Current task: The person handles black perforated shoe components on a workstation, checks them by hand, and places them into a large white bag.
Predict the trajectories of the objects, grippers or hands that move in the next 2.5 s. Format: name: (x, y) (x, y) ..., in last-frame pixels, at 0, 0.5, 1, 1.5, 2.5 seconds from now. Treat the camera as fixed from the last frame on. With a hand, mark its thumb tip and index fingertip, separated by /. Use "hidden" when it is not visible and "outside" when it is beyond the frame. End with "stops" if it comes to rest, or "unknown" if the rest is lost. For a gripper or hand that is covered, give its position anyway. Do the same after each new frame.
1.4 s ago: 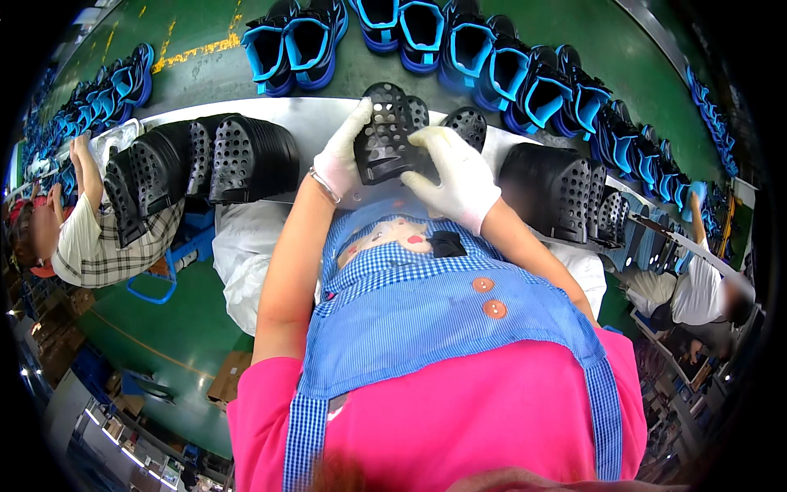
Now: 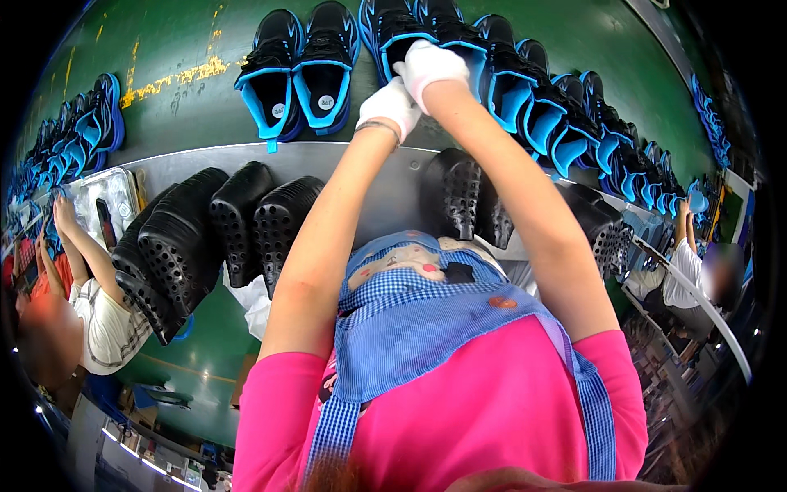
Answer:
black perforated shoe insert: (456, 194) (456, 194) (456, 194) (456, 194) (487, 204)
pair of black and blue sneakers: (299, 71) (299, 71) (292, 65) (286, 49) (329, 110)
left hand: (422, 99)/(409, 88) (418, 97)/(411, 92) (300, 79)/(265, 90) (280, 46)/(259, 53) (498, 207)/(506, 194)
right hand: (399, 64)/(422, 60) (393, 62)/(397, 58) (468, 104)/(466, 98) (500, 245)/(518, 221) (503, 251)/(509, 215)

